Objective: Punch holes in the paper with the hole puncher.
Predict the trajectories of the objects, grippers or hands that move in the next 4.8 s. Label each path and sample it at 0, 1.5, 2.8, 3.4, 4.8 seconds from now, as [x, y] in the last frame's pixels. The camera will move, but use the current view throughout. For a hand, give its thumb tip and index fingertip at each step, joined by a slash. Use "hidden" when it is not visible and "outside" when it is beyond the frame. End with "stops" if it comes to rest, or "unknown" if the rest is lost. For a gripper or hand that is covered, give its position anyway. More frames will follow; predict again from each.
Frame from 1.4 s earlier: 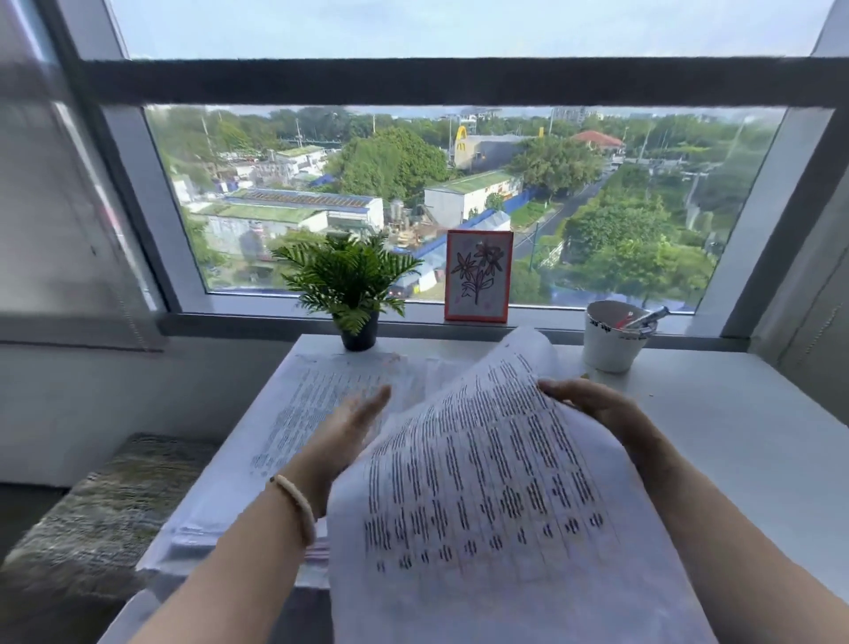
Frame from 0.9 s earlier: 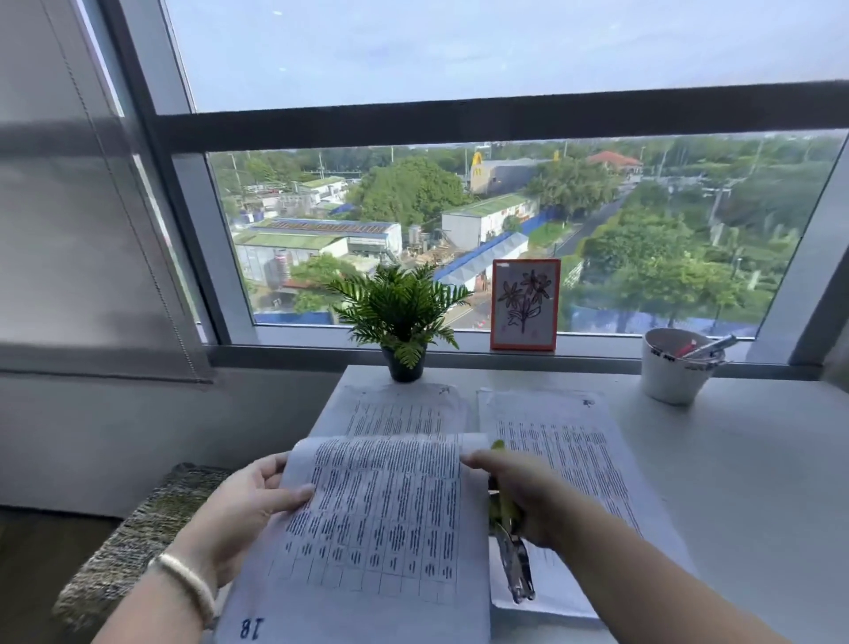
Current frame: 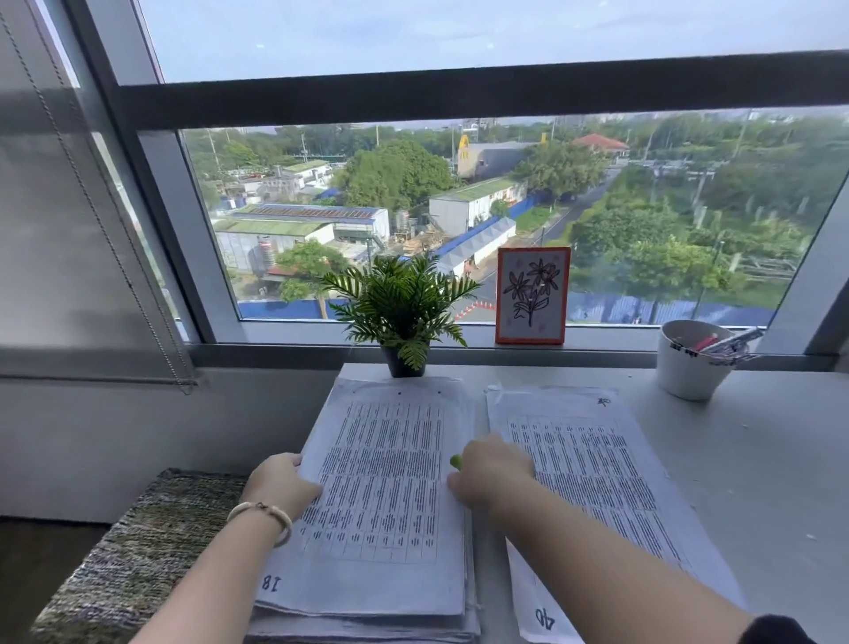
green-handled hole puncher: [456, 462] [680, 489] [788, 495] outside [720, 418]
printed sheet marked 40: [597, 485] [792, 565] outside outside outside
left hand: [313, 491]/[320, 485] [551, 500]/[551, 468] [581, 456]/[567, 432] [609, 371]/[602, 364] [685, 493]/[663, 484]
right hand: [458, 464]/[473, 457] [662, 502]/[688, 488] [707, 415]/[709, 408] [773, 414]/[772, 415] [685, 446]/[713, 448]

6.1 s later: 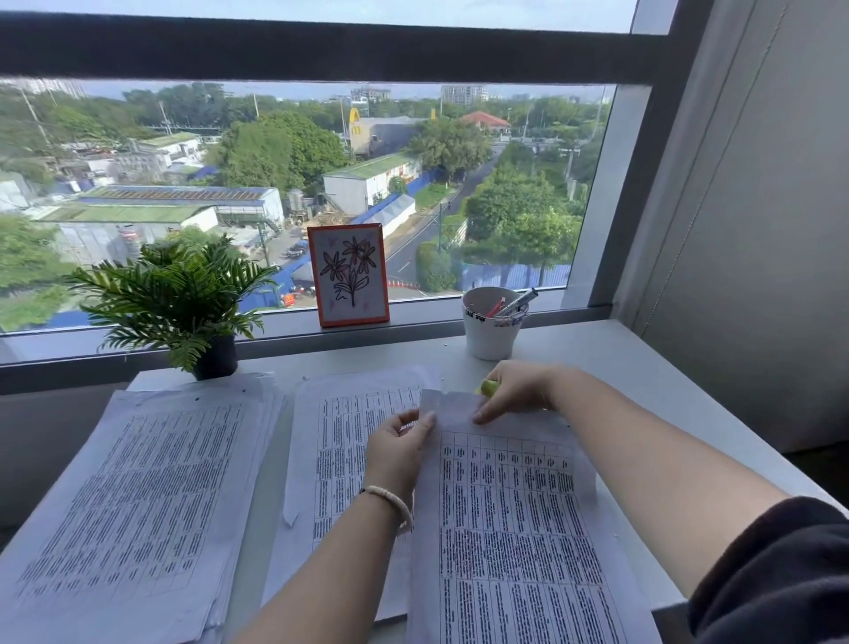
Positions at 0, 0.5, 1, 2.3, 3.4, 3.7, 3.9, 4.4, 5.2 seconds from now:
green-handled hole puncher: [490, 388] [485, 396] [479, 379] [473, 413] [529, 395] [530, 404] stops
printed sheet marked 40: [517, 544] [533, 557] [525, 568] [520, 581] [533, 582] [535, 583] [536, 585] [550, 590] [551, 600]
left hand: [438, 418]/[433, 420] [450, 432]/[451, 441] [446, 437]/[448, 447] [461, 440]/[458, 460] [457, 440]/[456, 456] [477, 434]/[456, 409] [511, 435]/[497, 422] [527, 435]/[511, 439] [527, 445]/[501, 454]
right hand: [473, 422]/[496, 401] [470, 427]/[481, 419] [461, 318]/[458, 334] [449, 335]/[461, 356] [502, 329]/[508, 348] [505, 329]/[515, 344] [507, 331]/[519, 346] [512, 347]/[511, 358] [503, 346]/[506, 365]

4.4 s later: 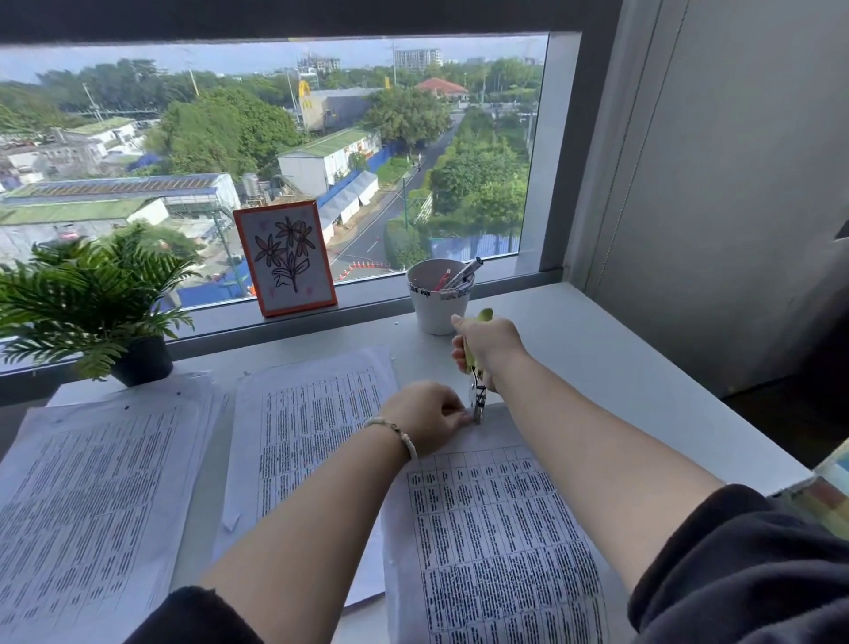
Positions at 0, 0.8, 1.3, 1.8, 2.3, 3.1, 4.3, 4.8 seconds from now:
green-handled hole puncher: [476, 377] [473, 381] [474, 385] [509, 381] [511, 390] [493, 384] [497, 406] [164, 506]
printed sheet marked 40: [501, 558] [503, 568] [503, 572] [484, 567] [483, 569] [469, 575] [367, 510] [13, 598]
left hand: [473, 408]/[459, 414] [473, 418]/[450, 430] [471, 422]/[459, 431] [462, 421]/[451, 423] [455, 427]/[443, 429] [491, 425]/[472, 433] [331, 359]/[306, 329] outside/[21, 592]
right hand: [455, 320]/[455, 332] [445, 321]/[449, 339] [439, 340]/[438, 354] [467, 329]/[482, 340] [473, 323]/[493, 333] [461, 334]/[460, 348] [433, 471]/[426, 438] [37, 534]/[80, 507]

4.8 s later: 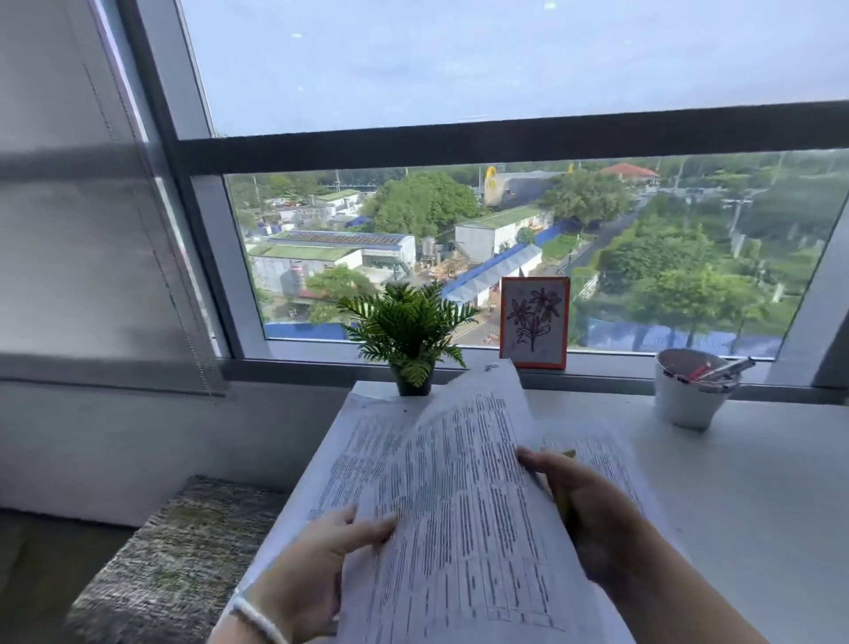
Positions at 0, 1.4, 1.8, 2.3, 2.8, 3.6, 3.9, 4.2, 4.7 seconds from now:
green-handled hole puncher: [562, 494] [434, 471] [464, 464] [730, 607] [752, 602] [741, 614] stops
printed sheet marked 40: [464, 518] [398, 492] [402, 496] [377, 472] stops
printed sheet marked red 29: [613, 465] [613, 465] [613, 465] [613, 465] [603, 521] stops
left hand: [407, 538]/[411, 519] [376, 461]/[366, 435] [410, 457]/[401, 431] [536, 538]/[510, 508] [522, 524]/[508, 533] [515, 517]/[508, 488] [516, 522]/[512, 505] [516, 523]/[514, 512] [547, 484]/[504, 485]
right hand: [506, 480]/[480, 474] [440, 481]/[455, 464] [448, 460]/[475, 454] [647, 554]/[675, 554] [678, 541]/[677, 528] [670, 551]/[667, 524] [671, 557]/[664, 534] [668, 553]/[666, 527] [668, 555]/[666, 527]

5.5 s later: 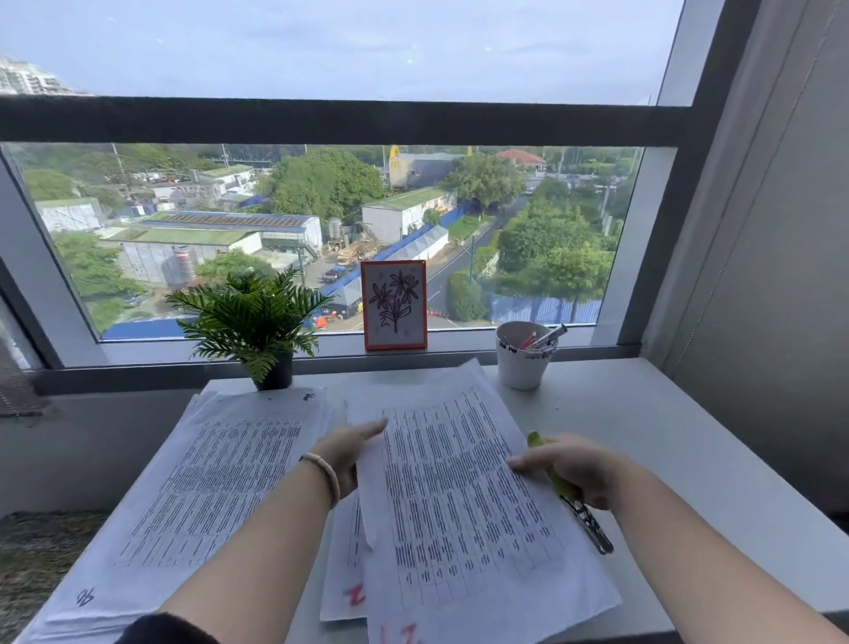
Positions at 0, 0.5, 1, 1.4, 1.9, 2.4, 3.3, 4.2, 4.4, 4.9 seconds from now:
green-handled hole puncher: [572, 497] [662, 459] [648, 414] [712, 449] [677, 420] [527, 365] [529, 404] [528, 416] [553, 415] [562, 422]
printed sheet marked red 29: [464, 494] [544, 400] [571, 351] [573, 377] [579, 537] [577, 549] [584, 572] [581, 590] [579, 584] [569, 584]
left hand: [391, 427]/[398, 438] [488, 299]/[481, 304] [515, 297]/[517, 309] [503, 285]/[507, 288] [489, 430]/[492, 435] [506, 429]/[505, 449] [517, 443]/[510, 448] [510, 451]/[504, 467] [497, 448]/[491, 464] [493, 446]/[488, 458]
right hand: [508, 474]/[511, 473] [600, 406]/[604, 411] [612, 402]/[615, 407] [641, 396]/[652, 402] [644, 378]/[657, 378] [525, 313]/[520, 321] [512, 339]/[519, 355] [512, 375]/[512, 385] [539, 370]/[534, 383] [538, 368]/[547, 377]

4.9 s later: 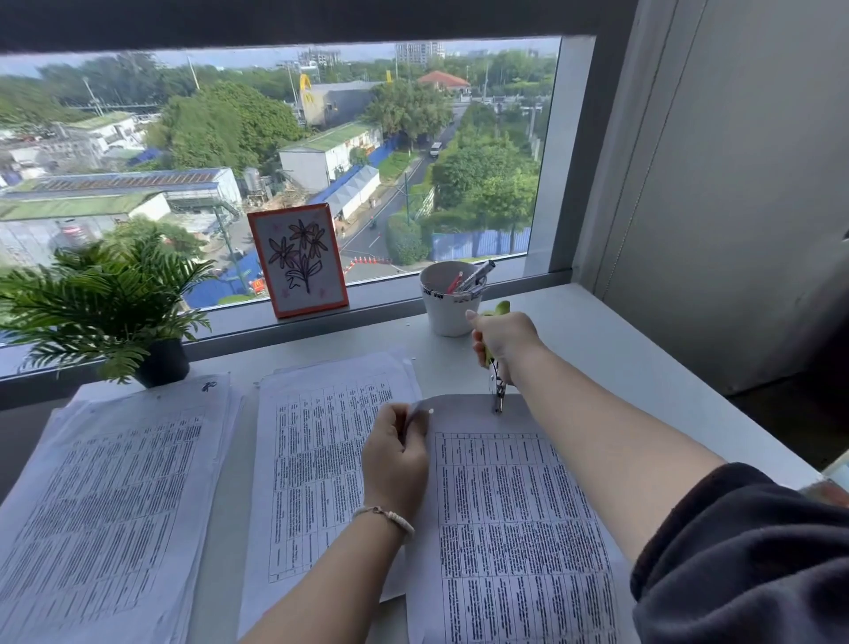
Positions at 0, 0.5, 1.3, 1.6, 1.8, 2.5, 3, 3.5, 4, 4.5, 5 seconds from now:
green-handled hole puncher: [496, 368] [495, 377] [488, 373] [526, 363] [528, 364] [526, 386] [516, 379] [596, 409] [618, 452] [568, 447] [482, 369]
printed sheet marked red 29: [515, 538] [521, 543] [520, 553] [493, 539] [490, 540] [483, 554] [489, 560] [467, 523] [502, 480] [458, 483] [324, 344]
left hand: [423, 410]/[419, 424] [484, 397]/[470, 400] [481, 406]/[470, 407] [453, 406]/[445, 404] [452, 406]/[446, 404] [512, 409]/[496, 407] [515, 410]/[494, 414] [475, 385]/[454, 393] [378, 393]/[370, 393] [361, 447]/[365, 448] [189, 371]/[208, 367]
right hand: [466, 313]/[476, 322] [465, 310]/[480, 323] [463, 328]/[463, 337] [497, 319]/[500, 328] [497, 310]/[505, 321] [494, 316]/[505, 329] [487, 330]/[491, 343] [514, 366]/[524, 391] [542, 428]/[536, 429] [493, 396]/[496, 408] [423, 350]/[426, 363]

